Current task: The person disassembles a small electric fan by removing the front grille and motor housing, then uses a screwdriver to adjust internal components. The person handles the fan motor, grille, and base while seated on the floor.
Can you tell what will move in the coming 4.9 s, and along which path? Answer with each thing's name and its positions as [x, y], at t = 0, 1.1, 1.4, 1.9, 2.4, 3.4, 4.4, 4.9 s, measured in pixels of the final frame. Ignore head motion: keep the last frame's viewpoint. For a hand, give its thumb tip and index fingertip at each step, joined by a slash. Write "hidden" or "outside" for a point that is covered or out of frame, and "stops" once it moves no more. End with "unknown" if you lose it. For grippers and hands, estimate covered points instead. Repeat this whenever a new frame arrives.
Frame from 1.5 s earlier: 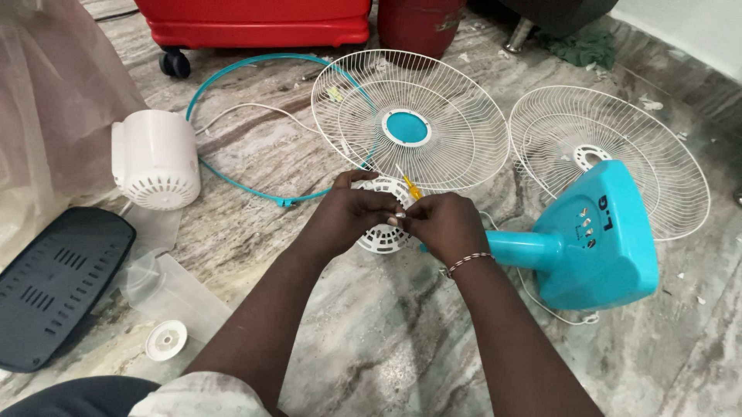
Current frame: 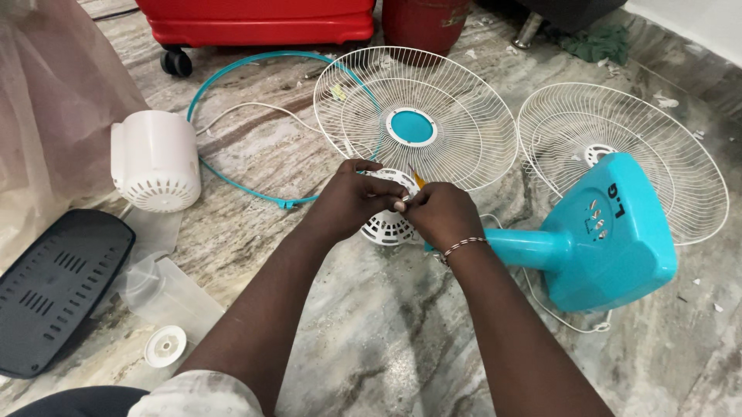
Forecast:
teal fan stand with motor and white vented plate: [538, 249] [523, 247] [518, 246] [521, 248] [521, 250] [518, 248] [516, 236] [514, 231]
yellow screwdriver: [419, 180] [426, 180] [421, 189] [401, 195] [404, 192] [399, 185] [396, 178] [399, 176]
left hand: [393, 204]/[400, 191] [384, 218]/[390, 206] [377, 225]/[379, 213] [377, 232]/[383, 220] [378, 234]/[382, 222] [377, 234]/[381, 221] [373, 227]/[379, 210] [374, 228]/[380, 214]
right hand: [395, 210]/[417, 211] [403, 221]/[411, 211] [398, 228]/[403, 219] [390, 238]/[396, 222] [394, 233]/[399, 221] [382, 228]/[395, 222] [383, 218]/[396, 210] [393, 215]/[394, 210]

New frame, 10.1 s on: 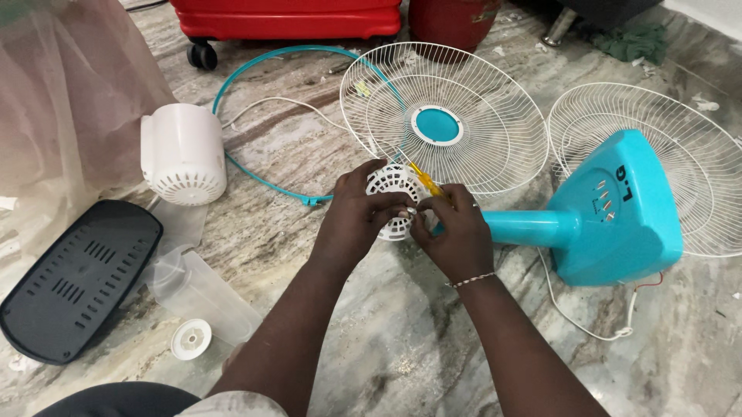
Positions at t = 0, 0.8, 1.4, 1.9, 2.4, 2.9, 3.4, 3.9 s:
yellow screwdriver: [425, 180] [437, 177] [428, 169] [434, 177] [424, 179] [428, 176] [446, 198] [454, 218]
right hand: [416, 216]/[424, 206] [419, 213]/[427, 202] [415, 209]/[426, 198] [421, 215]/[428, 203] [420, 215]/[422, 205] [418, 213]/[420, 201] [448, 215]/[457, 171] [453, 230]/[459, 211]

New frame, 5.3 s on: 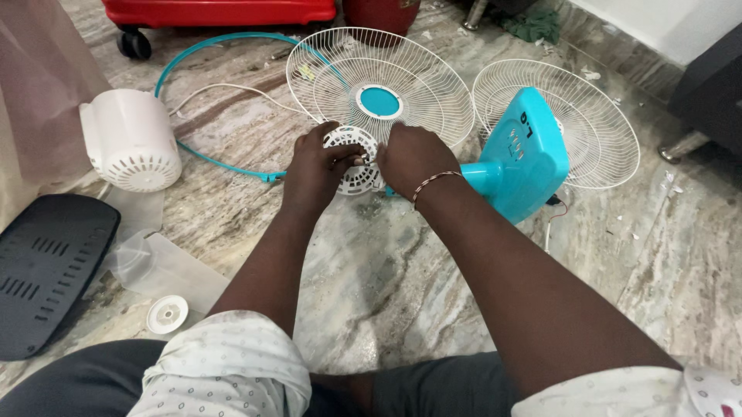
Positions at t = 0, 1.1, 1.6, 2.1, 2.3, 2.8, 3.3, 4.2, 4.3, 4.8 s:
teal fan stand with motor and white vented plate: [482, 178] [490, 180] [485, 178] [488, 174] [486, 177] [487, 179] [484, 179] [491, 170] stops
yellow screwdriver: hidden hidden hidden [388, 147] [381, 161] [385, 166] [375, 157] stops
right hand: [382, 149]/[399, 147] [363, 162]/[390, 143] [376, 147]/[384, 149] [380, 151]/[396, 153] [382, 145]/[403, 163] [401, 163]/[406, 166] [385, 145]/[396, 152] [389, 158]/[397, 151] [386, 150]/[400, 150] [383, 148]/[389, 144]

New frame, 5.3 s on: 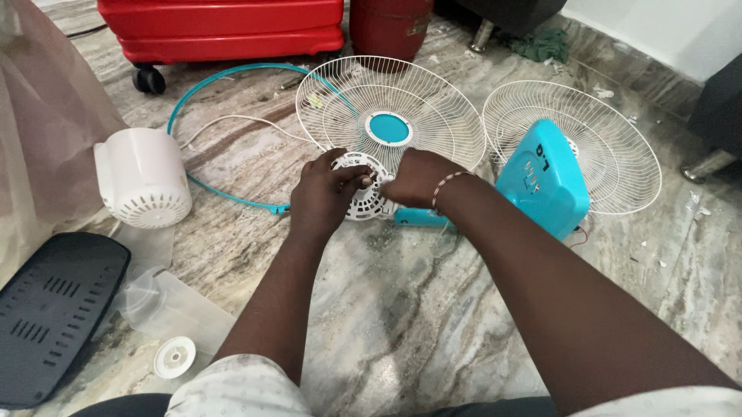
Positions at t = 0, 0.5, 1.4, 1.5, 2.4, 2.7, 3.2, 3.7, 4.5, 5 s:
teal fan stand with motor and white vented plate: [508, 191] [506, 192] [506, 192] [507, 193] [510, 184] [505, 188] [503, 197] [508, 186] [497, 210] [480, 209]
yellow screwdriver: [387, 178] [387, 173] [388, 185] [388, 184] [390, 173] [389, 176] [387, 182] [387, 180] [441, 219] [435, 240]
left hand: [364, 182]/[364, 171] [363, 180]/[365, 169] [366, 180]/[365, 169] [364, 179]/[365, 168] [362, 181]/[365, 168] [362, 180]/[365, 168] [363, 177]/[365, 166] [364, 176]/[364, 165] [364, 185]/[366, 171] [369, 185]/[324, 154]
right hand: [392, 191]/[415, 192] [396, 170]/[396, 165] [395, 178]/[411, 183] [392, 178]/[408, 174] [396, 177]/[398, 169] [386, 172]/[406, 176] [394, 189]/[402, 176] [395, 180]/[403, 179] [436, 236]/[460, 230] [422, 246]/[424, 219]

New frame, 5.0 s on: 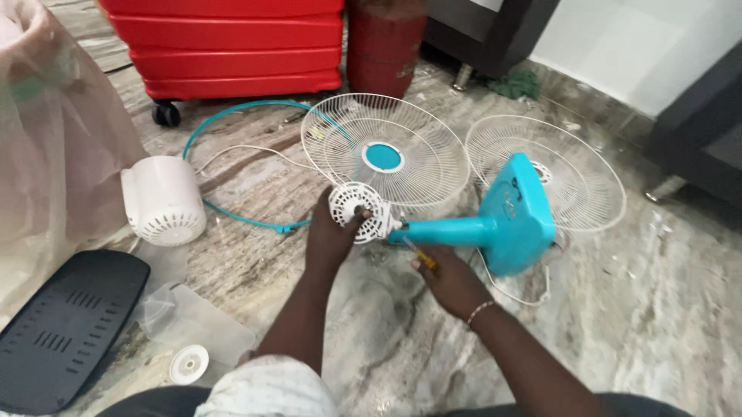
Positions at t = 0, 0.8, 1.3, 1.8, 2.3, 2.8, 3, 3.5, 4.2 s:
teal fan stand with motor and white vented plate: [464, 232] [458, 224] [469, 225] [491, 229] [525, 223] [518, 235] [519, 241] [510, 227] [503, 226]
yellow screwdriver: [425, 259] [373, 215] [388, 203] [445, 159] [496, 137] [466, 151] [464, 153] [435, 169] [378, 201]
white plastic motor housing: [165, 200] [165, 200] [165, 189] [319, 228] [336, 249] [359, 245] [384, 240] [382, 251] [370, 254]
left hand: [367, 212]/[327, 184] [298, 184]/[291, 189] [202, 202]/[114, 183] [301, 227]/[289, 203] [300, 240]/[320, 228] [302, 203]/[328, 229] [383, 258]/[370, 217] [397, 289]/[359, 227] [395, 278]/[342, 237]
right hand: [414, 264]/[416, 241] [365, 216]/[359, 203] [371, 200]/[375, 199] [418, 158]/[420, 160] [464, 136]/[459, 138] [436, 155]/[435, 158] [438, 157]/[439, 162] [415, 172]/[424, 175] [372, 209]/[386, 205]

